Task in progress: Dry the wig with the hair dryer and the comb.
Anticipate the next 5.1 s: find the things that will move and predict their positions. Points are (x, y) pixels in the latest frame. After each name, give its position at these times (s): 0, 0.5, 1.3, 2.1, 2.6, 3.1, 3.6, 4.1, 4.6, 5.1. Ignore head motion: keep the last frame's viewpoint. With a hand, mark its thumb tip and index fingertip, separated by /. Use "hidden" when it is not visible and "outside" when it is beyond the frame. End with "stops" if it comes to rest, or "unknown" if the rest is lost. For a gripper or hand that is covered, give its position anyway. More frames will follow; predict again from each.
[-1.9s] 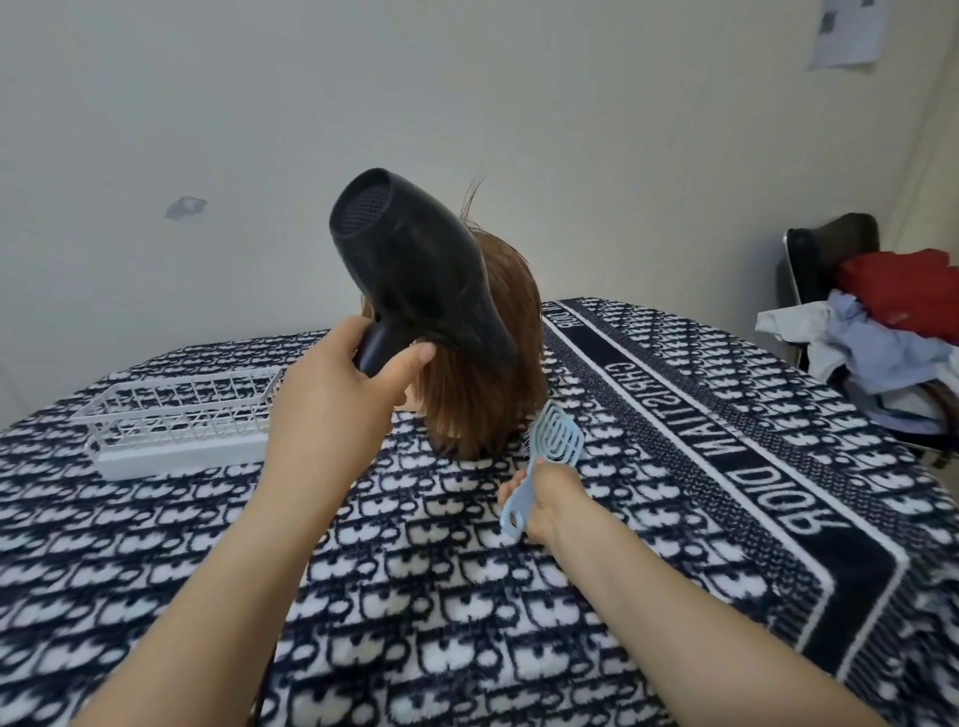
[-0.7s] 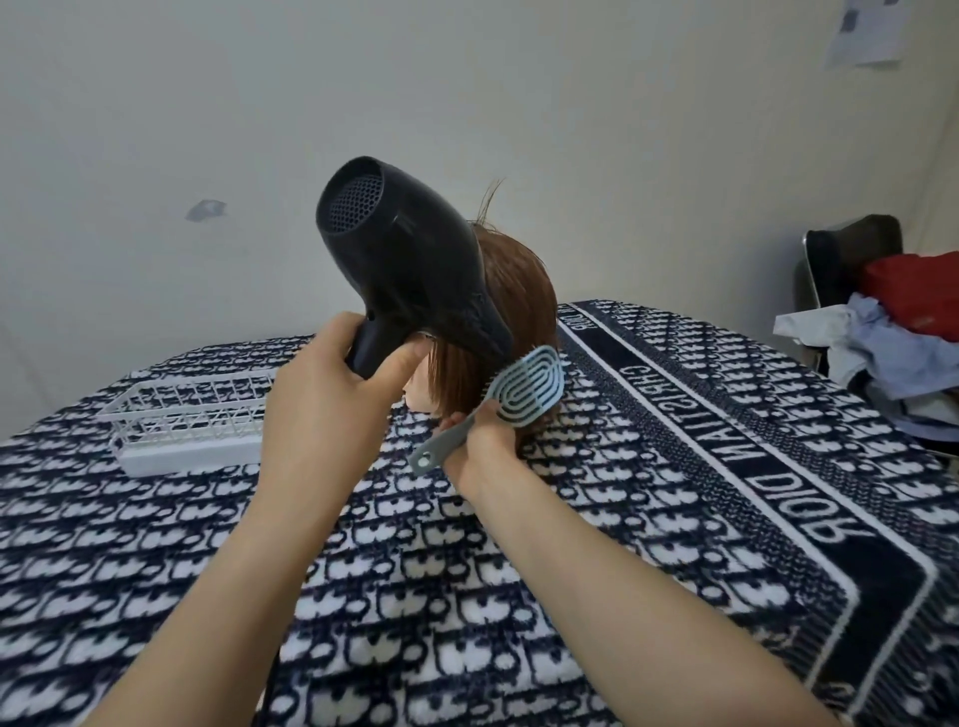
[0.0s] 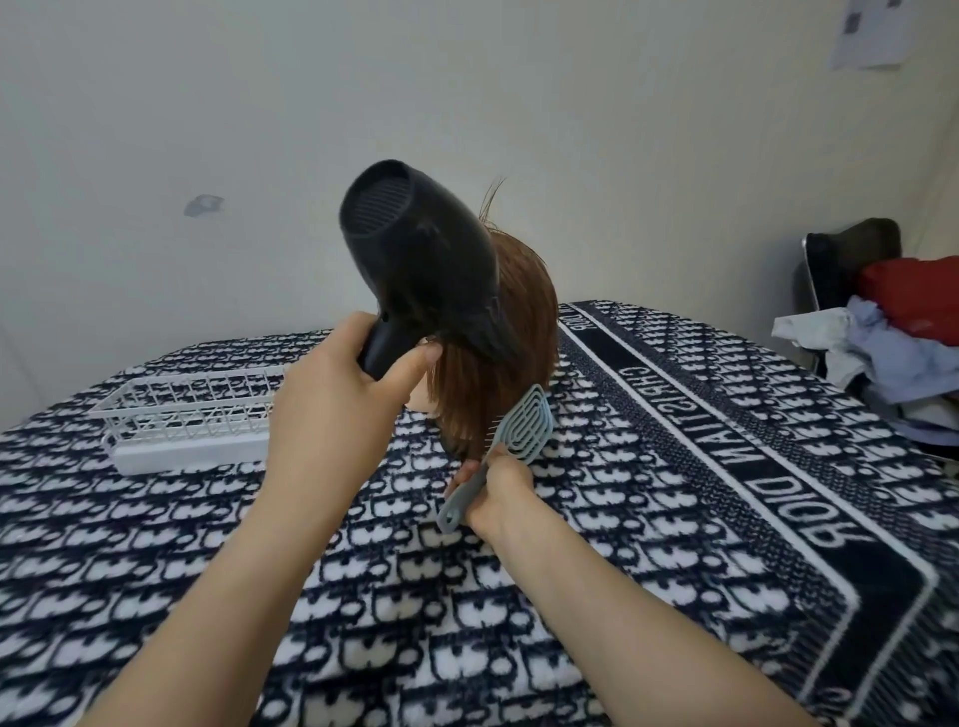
black hair dryer: (429, 264) (427, 259) (404, 173) (400, 215) (378, 234) (360, 234) (315, 177) (266, 136) (213, 136) (226, 147)
light blue vented hairbrush: (511, 444) (518, 451) (571, 465) (601, 361) (561, 349) (557, 356) (564, 198) (449, 187) (419, 198) (406, 203)
mannequin head with brown wig: (496, 360) (496, 360) (496, 360) (496, 360) (496, 360) (496, 360) (496, 360) (450, 298) (414, 309) (412, 310)
left hand: (433, 338)/(398, 356) (434, 338)/(396, 354) (424, 249)/(394, 279) (418, 288)/(387, 326) (407, 305)/(376, 336) (389, 304)/(361, 341) (361, 263)/(332, 290) (303, 218)/(279, 257) (255, 212)/(238, 253) (263, 219)/(246, 256)
right hand: (490, 448)/(469, 455) (503, 460)/(489, 460) (548, 479)/(530, 464) (529, 402)/(569, 402) (487, 391)/(500, 372) (500, 407)/(518, 392) (495, 243)/(536, 251) (433, 276)/(464, 251) (372, 250)/(444, 234) (422, 296)/(443, 258)

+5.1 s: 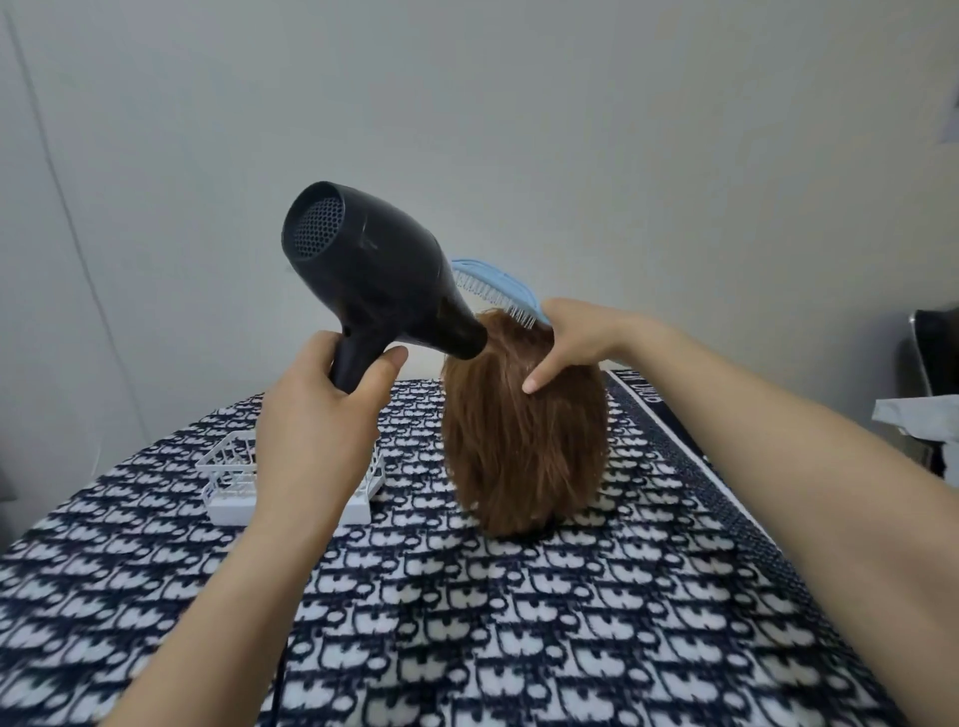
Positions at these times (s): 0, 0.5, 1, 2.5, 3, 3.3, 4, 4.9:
black hair dryer: (375, 273) (362, 277) (356, 291) (370, 344) (376, 355) (376, 360) (318, 347) (302, 347)
light blue vented hairbrush: (509, 297) (500, 291) (536, 300) (516, 478) (507, 514) (514, 538) (498, 465) (479, 471)
left hand: (399, 338)/(377, 368) (389, 336)/(370, 366) (376, 353)/(362, 377) (384, 401)/(373, 424) (388, 419)/(365, 446) (389, 420)/(371, 444) (342, 406)/(326, 431) (322, 409)/(309, 432)
right hand: (520, 390)/(539, 348) (474, 364)/(530, 323) (545, 338)/(564, 335) (543, 475)/(563, 483) (527, 517)/(549, 536) (538, 529)/(555, 535) (534, 467)/(547, 479) (497, 465)/(520, 475)

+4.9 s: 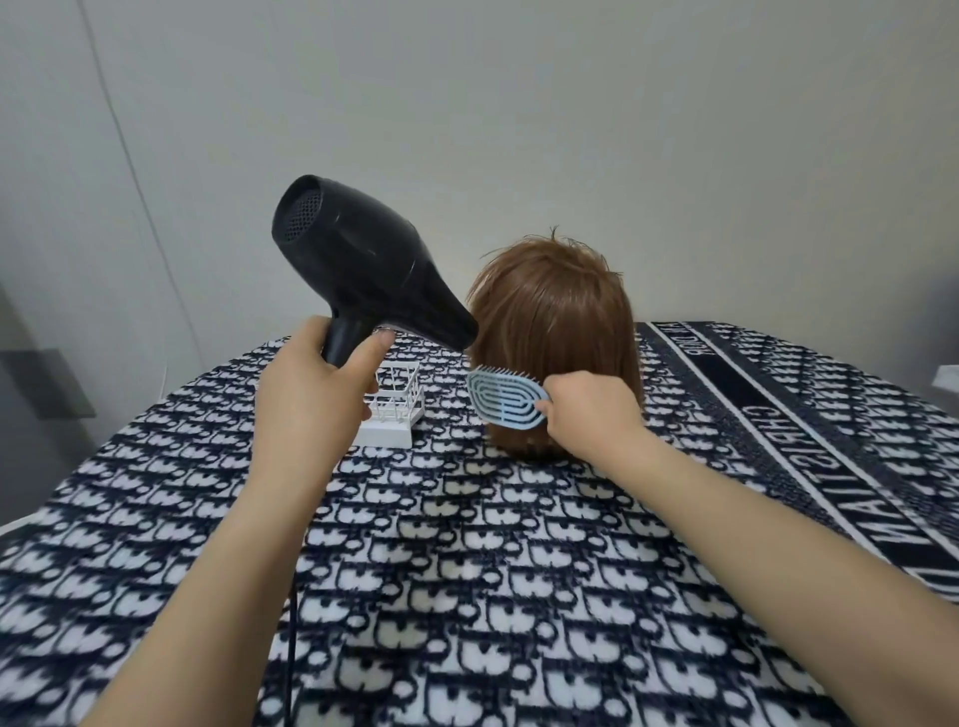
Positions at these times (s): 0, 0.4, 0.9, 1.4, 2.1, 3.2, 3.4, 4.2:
black hair dryer: (361, 262) (386, 273) (390, 265) (431, 252) (457, 263) (493, 272) (505, 270) (546, 186)
light blue vented hairbrush: (518, 400) (519, 460) (530, 424) (609, 293) (581, 401) (618, 427) (651, 383) (615, 368)
left hand: (379, 323)/(367, 344) (396, 336)/(371, 357) (405, 328)/(390, 352) (443, 323)/(418, 348) (463, 334)/(436, 355) (501, 345)/(468, 363) (513, 343)/(478, 360) (557, 269)/(520, 291)
right hand: (537, 396)/(559, 405) (535, 450)/(557, 456) (565, 422)/(575, 417) (635, 302)/(638, 313) (614, 389)/(628, 404) (646, 437)/(647, 446) (658, 404)/(649, 434) (607, 369)/(598, 385)

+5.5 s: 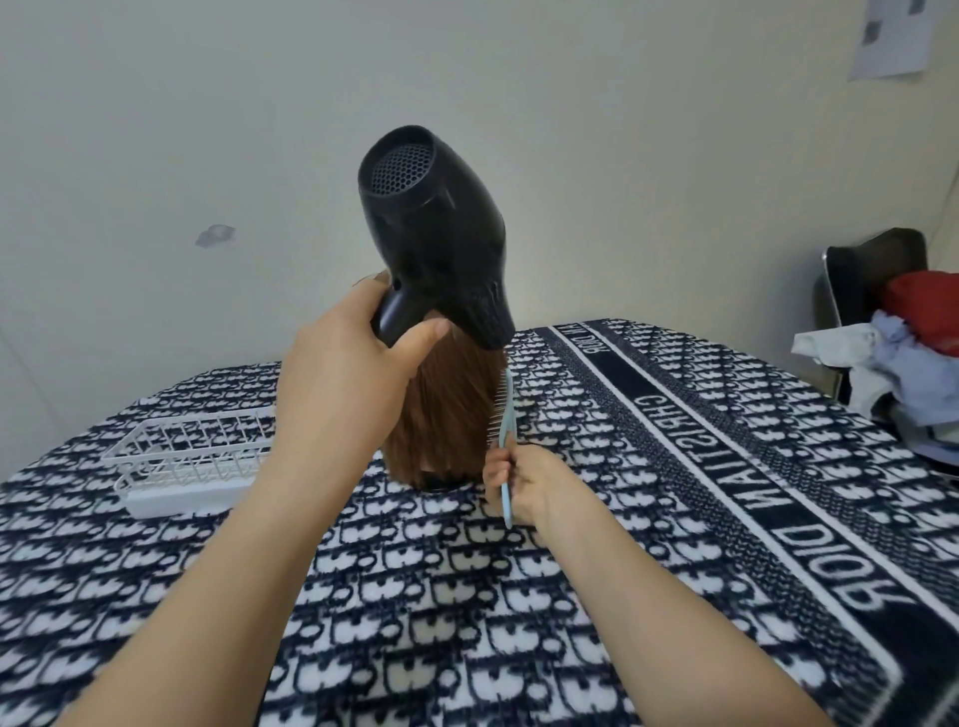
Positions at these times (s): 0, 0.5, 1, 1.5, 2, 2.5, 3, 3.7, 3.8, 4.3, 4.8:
black hair dryer: (437, 235) (447, 254) (446, 221) (439, 165) (463, 187) (470, 190) (474, 209) (450, 213) (435, 218) (408, 244) (369, 256)
light blue vented hairbrush: (506, 429) (524, 481) (547, 419) (516, 320) (510, 387) (511, 393) (513, 403) (547, 454) (554, 453) (550, 434) (537, 411)
left hand: (440, 312)/(410, 325) (441, 330)/(409, 332) (450, 298)/(422, 302) (437, 247)/(401, 270) (454, 258)/(422, 272) (462, 257)/(424, 274) (467, 275)/(426, 292) (441, 288)/(404, 301) (434, 294)/(399, 309) (399, 323)/(357, 338) (368, 336)/(328, 357)
right hand: (499, 435)/(494, 448) (516, 482)/(504, 495) (542, 427)/(527, 440) (515, 323)/(505, 339) (504, 386)/(504, 410) (506, 391)/(511, 416) (507, 403)/(510, 423) (534, 456)/(517, 471) (541, 459)/(531, 471) (535, 444)/(528, 463) (530, 426)/(514, 440)

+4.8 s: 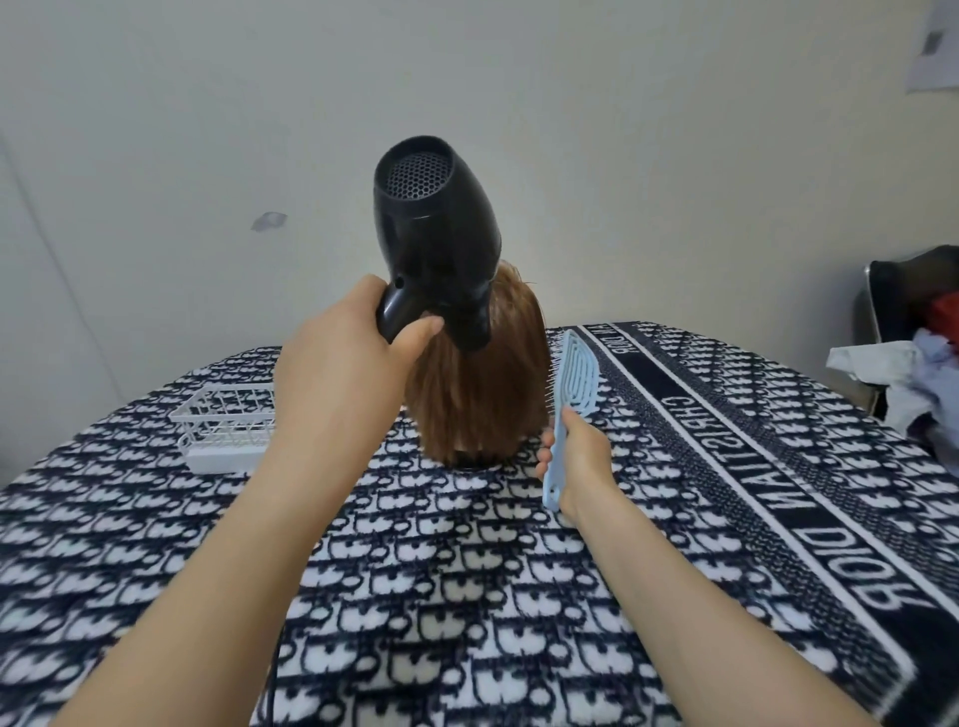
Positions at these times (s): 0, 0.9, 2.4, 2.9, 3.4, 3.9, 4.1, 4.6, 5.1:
black hair dryer: (437, 240) (425, 248) (425, 235) (450, 240) (399, 238) (356, 220) (343, 207) (319, 230) (276, 227)
light blue vented hairbrush: (571, 397) (553, 384) (561, 384) (565, 384) (550, 380) (546, 305) (493, 239) (441, 255) (408, 253)
mannequin head with brown wig: (477, 367) (477, 367) (477, 367) (477, 367) (477, 367) (477, 367) (477, 367) (469, 358) (443, 351)
left hand: (432, 311)/(395, 328) (425, 314)/(389, 337) (430, 307)/(396, 324) (448, 313)/(415, 329) (398, 311)/(360, 329) (371, 297)/(338, 319) (364, 287)/(335, 307) (342, 299)/(314, 322) (296, 295)/(275, 312)
right hand: (563, 411)/(548, 423) (544, 399)/(526, 414) (550, 399)/(534, 414) (553, 399)/(537, 412) (541, 397)/(525, 413) (501, 344)/(536, 361) (474, 323)/(516, 284) (451, 326)/(458, 284) (388, 300)/(442, 258)

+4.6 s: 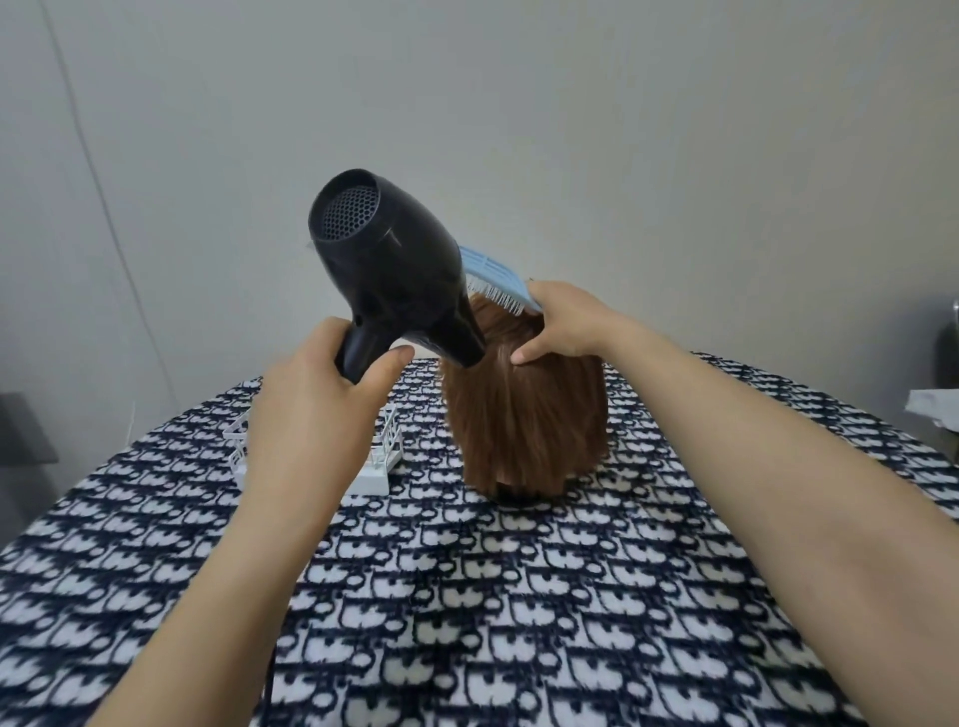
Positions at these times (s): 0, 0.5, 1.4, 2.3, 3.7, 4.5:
black hair dryer: (393, 267) (348, 262) (404, 266) (405, 292) (423, 286) (428, 269)
light blue vented hairbrush: (502, 286) (466, 282) (575, 344) (507, 424) (517, 469) (593, 371)
mannequin head with brown wig: (524, 393) (493, 383) (506, 386) stops
left hand: (412, 339)/(380, 360) (364, 332)/(341, 347) (413, 337)/(383, 352) (410, 353)/(373, 372) (431, 354)/(399, 372) (440, 344)/(408, 362)
right hand: (509, 360)/(518, 315) (444, 329)/(500, 287) (571, 381)/(583, 389) (531, 418)/(554, 425) (548, 468)/(567, 476) (601, 395)/(602, 422)

